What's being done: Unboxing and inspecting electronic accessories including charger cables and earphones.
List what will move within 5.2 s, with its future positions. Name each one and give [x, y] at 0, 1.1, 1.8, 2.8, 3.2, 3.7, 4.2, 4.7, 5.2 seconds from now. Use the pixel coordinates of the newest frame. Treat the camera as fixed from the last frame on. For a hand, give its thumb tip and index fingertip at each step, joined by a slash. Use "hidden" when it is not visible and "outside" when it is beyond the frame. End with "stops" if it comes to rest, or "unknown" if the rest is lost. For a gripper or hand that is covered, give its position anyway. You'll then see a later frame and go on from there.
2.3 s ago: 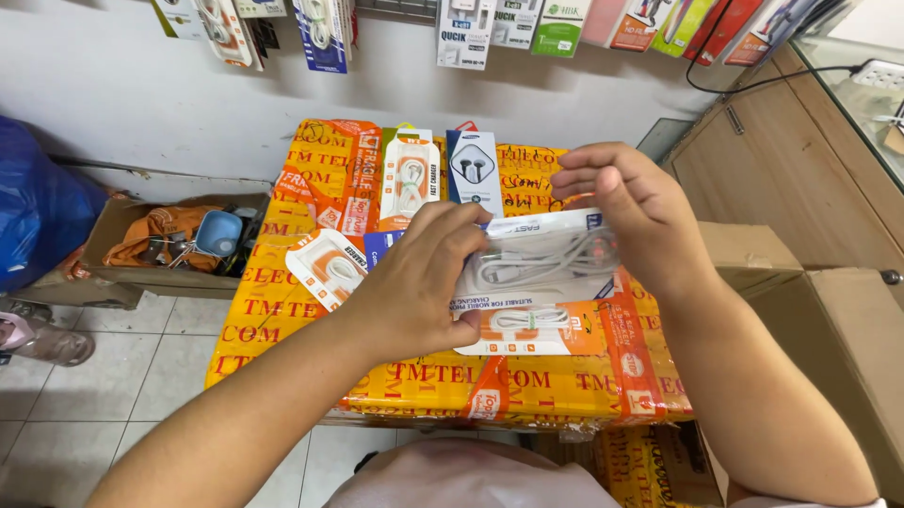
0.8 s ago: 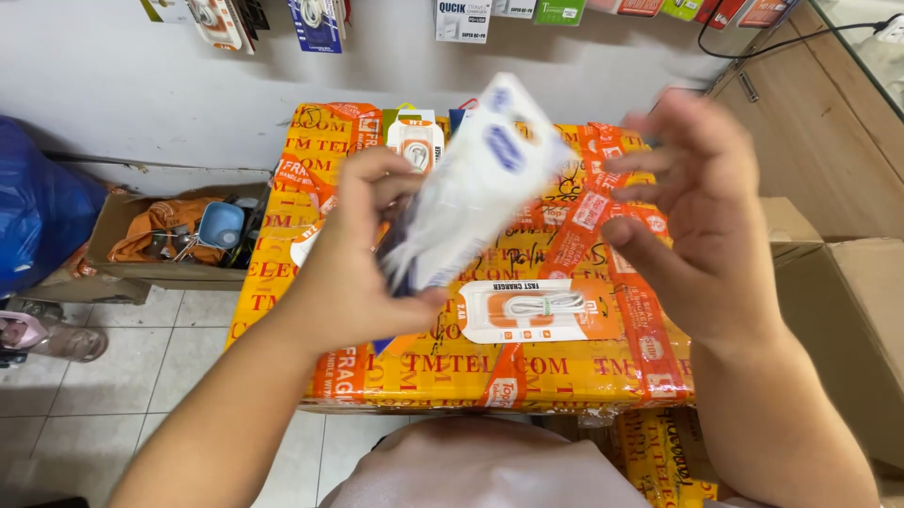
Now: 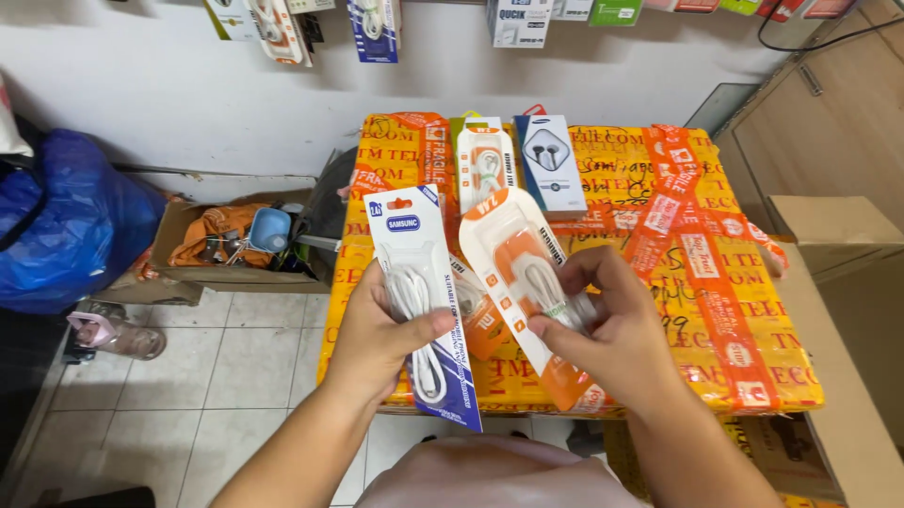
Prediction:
white and blue Samsung cable pack: [422, 303] [294, 470] hidden hidden [284, 460] [259, 245] [244, 114] hidden hidden
orange and white Mi charger cable pack: [530, 294] [299, 350] [329, 274] hidden hidden hidden [243, 39] hidden hidden
orange and white Mi charger cable pack: [477, 310] [418, 276] [305, 360] [240, 448] [179, 364] [202, 132] [190, 39] outside outside
orange and white Mi charger cable pack: [487, 169] [487, 169] [487, 169] [457, 183] [256, 212] [279, 186] [289, 90] [298, 53] [382, 25]
left hand: [444, 320]/[432, 262] [255, 306]/[340, 276] [318, 328]/[410, 326] [224, 444]/[307, 362] [183, 332]/[278, 275] [266, 161]/[312, 165] [245, 73]/[294, 75] [267, 24]/[323, 47] outside
right hand: [536, 323]/[563, 281] [482, 304]/[486, 256] [396, 319]/[352, 292] [444, 199]/[454, 151] [328, 205]/[252, 175] [249, 150]/[188, 137] [264, 80]/[290, 16] [281, 51]/outside [357, 29]/outside

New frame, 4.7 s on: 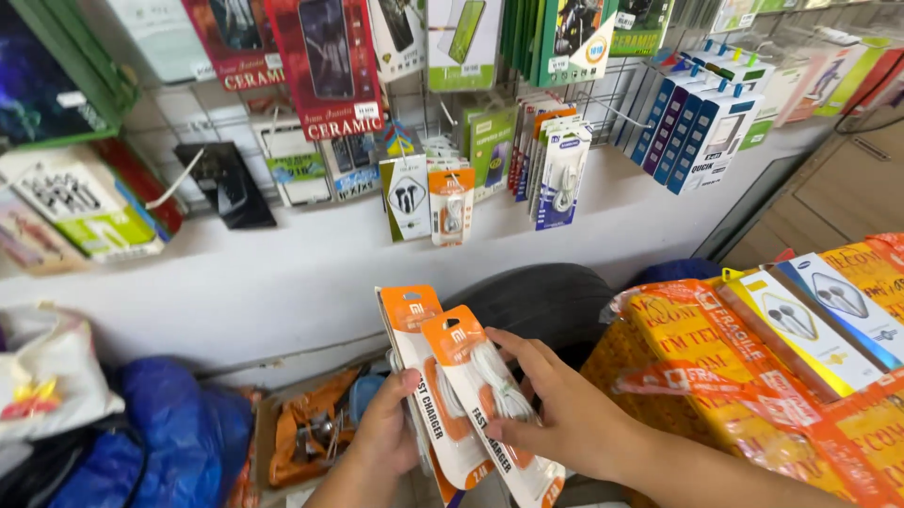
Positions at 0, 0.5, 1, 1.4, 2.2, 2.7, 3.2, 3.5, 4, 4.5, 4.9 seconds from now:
white and blue Samsung cable pack: hidden hidden hidden hidden hidden [495, 291] [468, 297] hidden hidden hidden hidden
orange and white Mi charger cable pack: hidden hidden hidden hidden hidden hidden [480, 287] [462, 278] [451, 267] [467, 269] [432, 275]
orange and white Mi charger cable pack: [431, 388] [421, 339] [445, 298] [453, 273] [459, 251] [529, 252] [559, 245] [532, 214] [526, 234] [519, 210] [491, 189]
orange and white Mi charger cable pack: [494, 406] [525, 309] [533, 245] [503, 228] hidden hidden hidden hidden hidden hidden hidden
left hand: [413, 371]/[456, 353] [420, 351]/[443, 302] [446, 318]/[476, 269] [443, 309]/[466, 268] [453, 285]/[482, 246] [517, 278]/[510, 235] [488, 279]/[493, 239] [466, 284]/[482, 239] [453, 273]/[475, 235] [465, 276]/[493, 237] [426, 279]/[458, 245]
right hand: [495, 426]/[493, 330] [525, 335]/[559, 262] [531, 253]/[574, 201] [498, 246]/[532, 184] [512, 241]/[522, 253] [529, 295]/[542, 268] [555, 273]/[578, 253] [518, 241]/[532, 223] [525, 265]/[552, 255] [508, 231]/[531, 219] [486, 219]/[503, 203]

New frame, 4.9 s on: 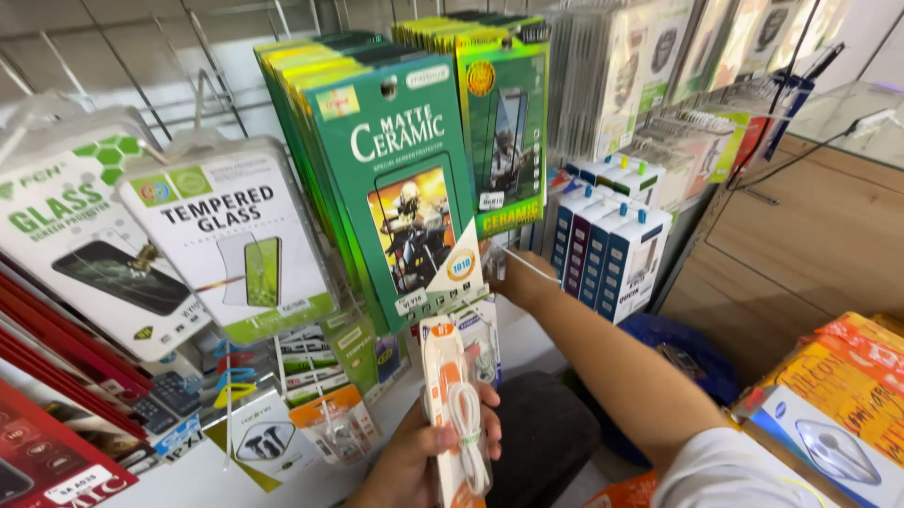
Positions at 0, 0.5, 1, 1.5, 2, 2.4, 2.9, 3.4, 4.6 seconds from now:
white and blue Samsung cable pack: hidden [542, 422] outside [525, 419] [505, 436] [501, 446] [585, 373] [577, 325] [528, 288]
orange and white Mi charger cable pack: [455, 416] [560, 420] [549, 415] [601, 325] [548, 324] [520, 263] stops
orange and white Mi charger cable pack: [493, 262] [511, 265] [511, 265] [511, 265] hidden hidden hidden hidden hidden
white and blue Samsung earphone box: [826, 449] [826, 449] [826, 449] [826, 449] [826, 449] [826, 449] [826, 449] [826, 449] [878, 448]
left hand: [450, 433]/[474, 355] [558, 412]/[557, 353] [535, 356]/[570, 371] [519, 367]/[566, 389] [490, 392]/[542, 407] [487, 398]/[536, 402] [597, 385]/[546, 316] [597, 381]/[545, 305] outside/[762, 432]
right hand: [491, 290]/[505, 269] [561, 405]/[549, 384] [587, 416]/[557, 396] [608, 345]/[627, 324] [548, 347]/[569, 319] [517, 306]/[530, 295] [596, 350]/[584, 338] [587, 313]/[574, 305] [832, 449]/[834, 442]

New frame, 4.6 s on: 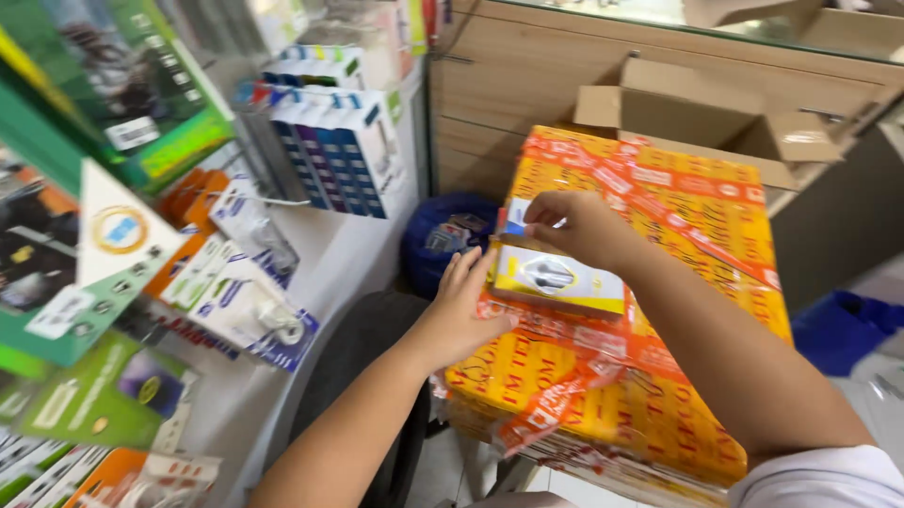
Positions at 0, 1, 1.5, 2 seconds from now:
white and yellow earphone box: [558, 278] [515, 251] [421, 318] [405, 357]
white and blue Samsung earphone box: [525, 219] [535, 168] [449, 224] [342, 304]
left hand: [512, 319]/[488, 246] [488, 249]/[465, 224] [422, 330]/[390, 210] [414, 343]/[386, 303]
right hand: [528, 233]/[529, 227] [540, 233]/[573, 166] [493, 278]/[440, 220] [455, 244]/[429, 227]

